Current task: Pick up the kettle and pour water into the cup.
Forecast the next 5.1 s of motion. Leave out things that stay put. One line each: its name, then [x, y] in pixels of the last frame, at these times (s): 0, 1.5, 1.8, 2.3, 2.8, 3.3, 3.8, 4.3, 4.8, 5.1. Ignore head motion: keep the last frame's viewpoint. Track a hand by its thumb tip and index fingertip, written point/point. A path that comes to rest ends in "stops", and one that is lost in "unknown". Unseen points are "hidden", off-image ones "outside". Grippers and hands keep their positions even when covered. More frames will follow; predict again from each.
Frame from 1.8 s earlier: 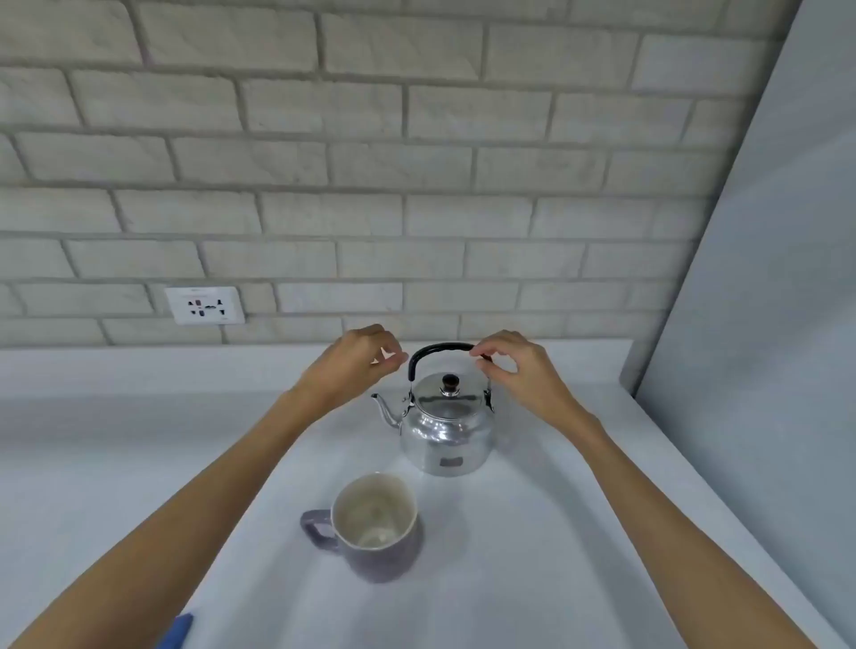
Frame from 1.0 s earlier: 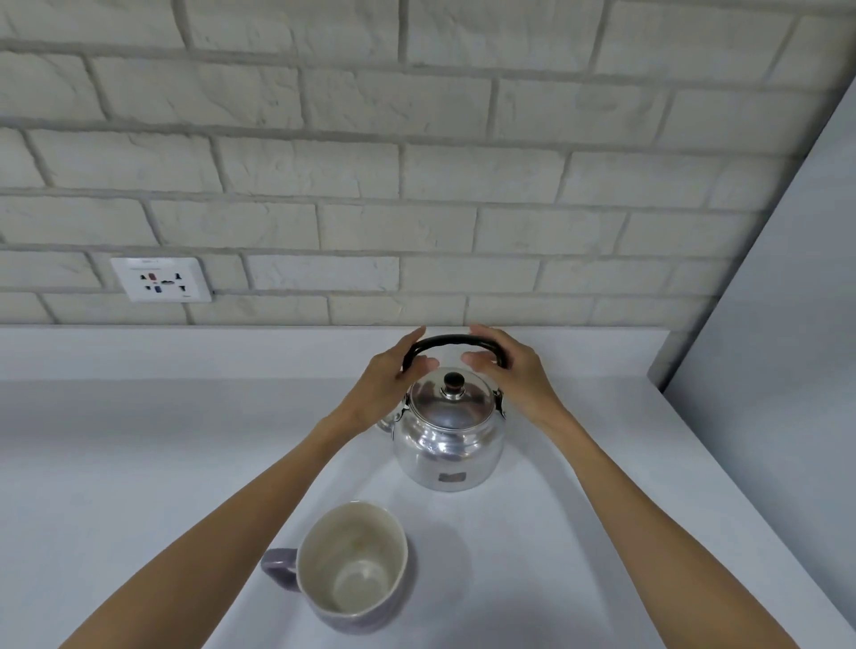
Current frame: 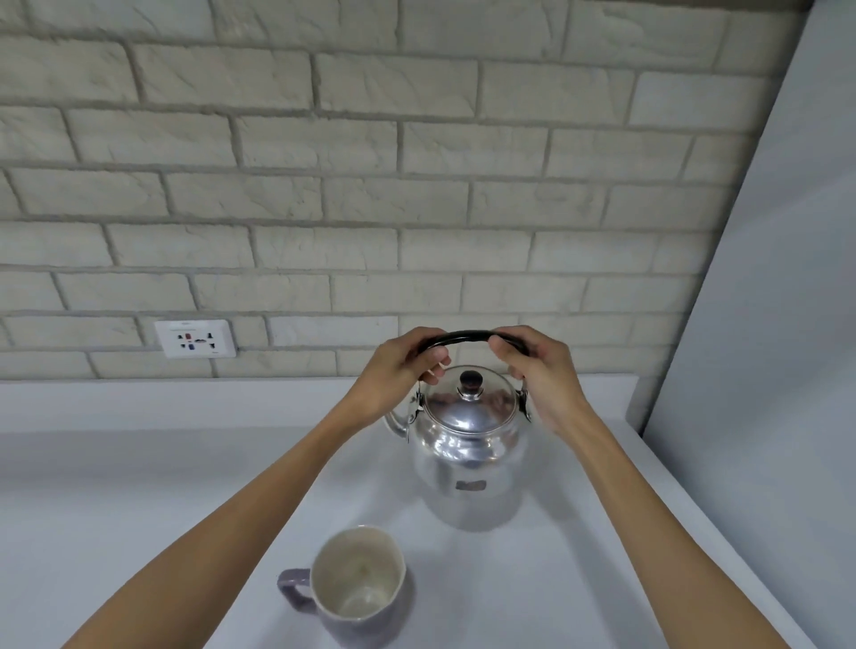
silver kettle with black handle: [468, 442] [515, 571] [525, 571] [532, 571] [533, 574] [538, 569] [543, 565] [551, 558] stops
left hand: [442, 348]/[450, 340] [372, 648]/[350, 521] stops
right hand: [489, 342]/[488, 336] [463, 443]/[461, 436] [468, 444]/[464, 437] [468, 445]/[467, 438] [462, 446]/[462, 439] [462, 442]/[461, 431] [463, 440]/[461, 427] stops

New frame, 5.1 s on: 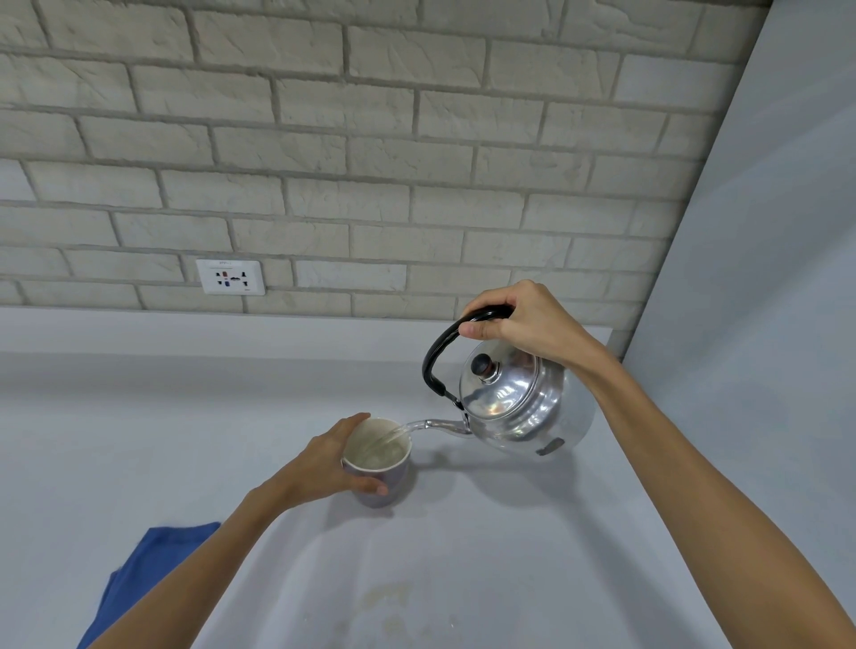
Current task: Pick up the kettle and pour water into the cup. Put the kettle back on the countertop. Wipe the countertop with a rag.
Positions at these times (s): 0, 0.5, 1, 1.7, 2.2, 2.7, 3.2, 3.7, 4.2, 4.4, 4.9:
silver kettle with black handle: [522, 397] [510, 423] [488, 409] [453, 408] [447, 387] stops
folded blue rag: [140, 583] [140, 583] [140, 583] [140, 583] [140, 583] [140, 583] [140, 583] [140, 583] [140, 583] [140, 583] [168, 632]
left hand: [389, 489]/[371, 414] [390, 490]/[368, 404] [429, 350]/[423, 316] [431, 340]/[440, 337] [429, 327]/[437, 323] [431, 328]/[432, 316] [431, 333]/[395, 282] [346, 429]/[353, 420] [252, 520]/[260, 518] [198, 564]/[201, 540] outside
right hand: [460, 328]/[458, 321] [488, 330]/[484, 325] [507, 310]/[501, 307] [471, 341]/[467, 337] [465, 326]/[463, 324] [462, 324]/[465, 313] [481, 313]/[502, 292] [425, 422]/[411, 443] [269, 517]/[269, 523] [226, 538]/[227, 535] [191, 566]/[194, 561]

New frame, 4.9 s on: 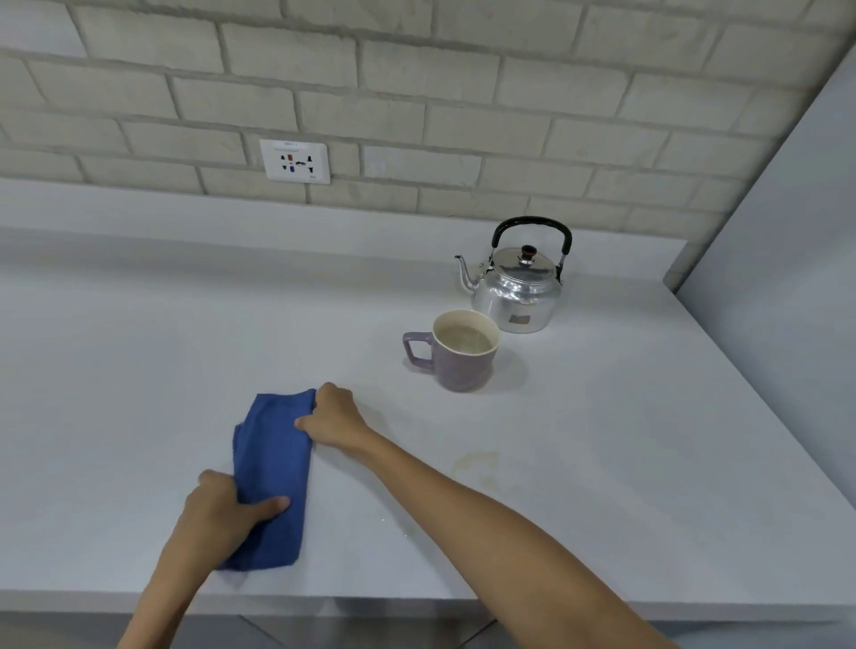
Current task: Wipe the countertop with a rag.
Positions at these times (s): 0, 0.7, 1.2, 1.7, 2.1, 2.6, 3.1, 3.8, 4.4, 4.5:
folded blue rag: [272, 479] [351, 470] [415, 488] [414, 519] [477, 521] [429, 516] [520, 508] [546, 546] [564, 449] [542, 449]
left hand: [289, 500]/[238, 504] [362, 491]/[340, 479] [405, 504]/[379, 500] [353, 434]/[354, 413] [363, 433]/[365, 416] [366, 445]/[368, 418] stops
right hand: [307, 424]/[310, 419] [373, 409]/[368, 403] [426, 427]/[429, 388] [369, 488]/[360, 448] [443, 482]/[427, 441] [395, 475]/[384, 438] [491, 464]/[475, 426] [520, 497]/[501, 461] [536, 410]/[526, 382] [515, 411]/[506, 383]

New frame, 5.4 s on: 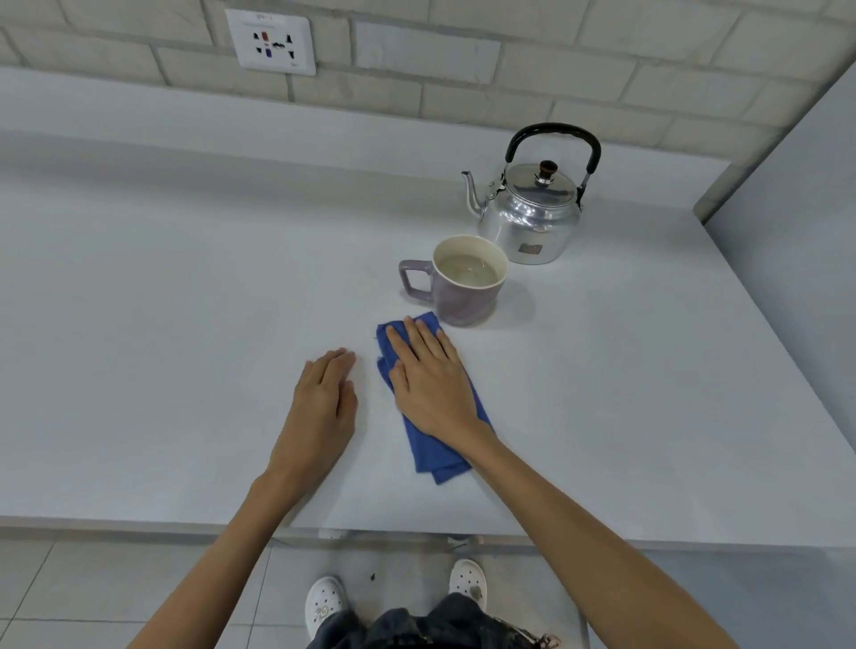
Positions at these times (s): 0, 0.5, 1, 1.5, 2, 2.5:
folded blue rag: [433, 397] [354, 435] [390, 437] [346, 420] [292, 398] [286, 394]
left hand: [345, 385]/[351, 354] [281, 411]/[299, 371] [391, 475]/[356, 482] [323, 470]/[301, 485] [262, 456]/[230, 437] [350, 452]/[310, 401]
right hand: [398, 362]/[397, 326] [315, 403]/[313, 361] [345, 362]/[344, 321] [325, 342]/[335, 340] [279, 317]/[279, 297] [284, 357]/[282, 321]

